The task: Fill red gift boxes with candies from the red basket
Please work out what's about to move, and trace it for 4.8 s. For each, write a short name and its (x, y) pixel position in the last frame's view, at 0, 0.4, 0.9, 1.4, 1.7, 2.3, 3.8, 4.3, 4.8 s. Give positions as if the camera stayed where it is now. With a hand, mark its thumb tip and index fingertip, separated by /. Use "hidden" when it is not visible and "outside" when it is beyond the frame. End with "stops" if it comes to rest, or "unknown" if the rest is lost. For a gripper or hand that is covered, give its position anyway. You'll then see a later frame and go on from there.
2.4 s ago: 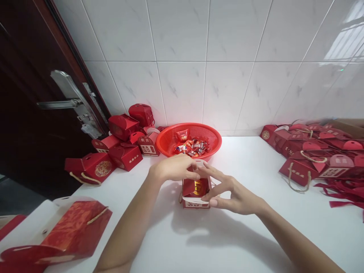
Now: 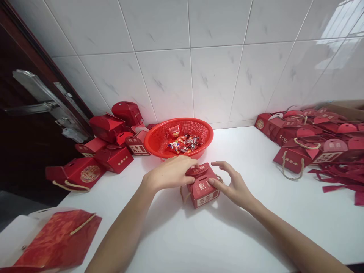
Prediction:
small red gift box with rope handles: (202, 186) (204, 186) (220, 184) (239, 189) (242, 189) (246, 196) (345, 179) stops
left hand: (194, 179)/(195, 174) (208, 185)/(194, 178) (225, 180)/(211, 177) (227, 181)/(232, 169) (229, 197)/(229, 167) (259, 208)/(258, 170) (231, 201)/(239, 197) (188, 192)/(195, 189) (75, 158)/(82, 154)
right hand: (209, 178)/(211, 166) (210, 179)/(204, 167) (231, 173)/(228, 170) (242, 213)/(238, 197) (245, 204)/(236, 195) (251, 191)/(248, 195) unknown

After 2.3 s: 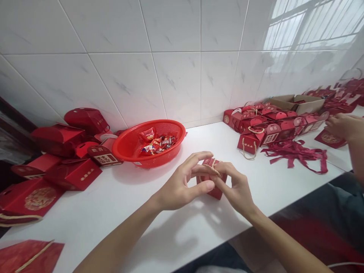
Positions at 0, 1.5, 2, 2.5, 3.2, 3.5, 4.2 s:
small red gift box with rope handles: (211, 179) (274, 151) stops
red gift box with white interior and red cord: (58, 140) (58, 140) (58, 140) (58, 140) (60, 141) (89, 150) (185, 181)
left hand: (214, 183)/(215, 155) (195, 184)/(202, 180) (157, 186)/(165, 182) (11, 181)/(22, 175) (76, 138)/(61, 139) unknown

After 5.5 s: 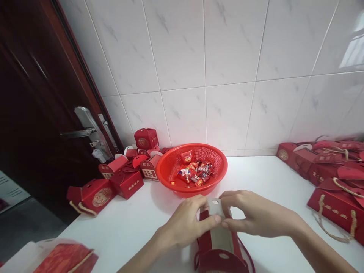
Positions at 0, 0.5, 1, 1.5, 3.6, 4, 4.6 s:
red gift box with white interior and red cord: (219, 244) (220, 229) (216, 248) (212, 235) stops
handful of wrapped candies: hidden hidden hidden hidden hidden (225, 140) (228, 155)
left hand: (218, 219)/(209, 222) (192, 238)/(209, 222) (196, 237)/(206, 221) (195, 173)/(197, 173) (212, 210)/(219, 187) (214, 207)/(221, 185) (212, 190)/(222, 181)
right hand: (225, 224)/(231, 226) (255, 229)/(234, 218) (249, 251)/(232, 219) (223, 156)/(223, 163) unknown

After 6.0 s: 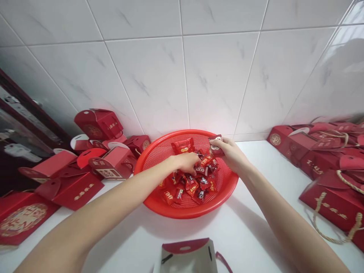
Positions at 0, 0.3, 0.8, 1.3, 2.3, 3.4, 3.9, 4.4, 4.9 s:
left hand: (194, 175)/(196, 172) (192, 157)/(198, 157) (199, 166)/(209, 166) (203, 140)/(203, 133) (200, 156)/(199, 161) (199, 132)/(198, 141) (183, 151)/(185, 151) (184, 175)/(188, 167) (205, 178)/(203, 171)
right hand: (207, 140)/(215, 145) (207, 139)/(215, 145) (207, 137)/(211, 145) (210, 135)/(210, 138) (210, 136)/(214, 140) (211, 141)/(214, 138) (211, 141)/(214, 140) (209, 142)/(211, 140) (209, 142)/(211, 140)

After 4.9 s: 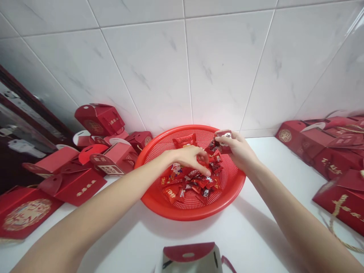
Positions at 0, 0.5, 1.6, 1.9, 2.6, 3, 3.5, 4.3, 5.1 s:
handful of wrapped candies: (221, 141) (221, 141) (221, 142) (220, 142) (219, 140) (216, 140) stops
left hand: (210, 177)/(207, 168) (196, 158)/(206, 159) (193, 154)/(188, 158) (201, 137)/(198, 144) (205, 137)/(205, 137) (208, 138)/(211, 136) (204, 137)/(209, 132) (207, 146)/(208, 134) (209, 147)/(209, 141)

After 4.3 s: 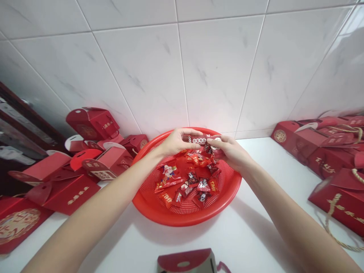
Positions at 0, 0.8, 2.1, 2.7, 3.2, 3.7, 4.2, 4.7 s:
left hand: (203, 149)/(204, 137) (205, 150)/(206, 144) (207, 147)/(204, 146) (198, 172)/(201, 167) (189, 212)/(186, 189) (180, 199)/(186, 192) (202, 193)/(211, 190) (194, 163)/(198, 148)
right hand: (204, 140)/(208, 142) (206, 139)/(208, 140) (208, 137)/(212, 141) (210, 134)/(214, 138) stops

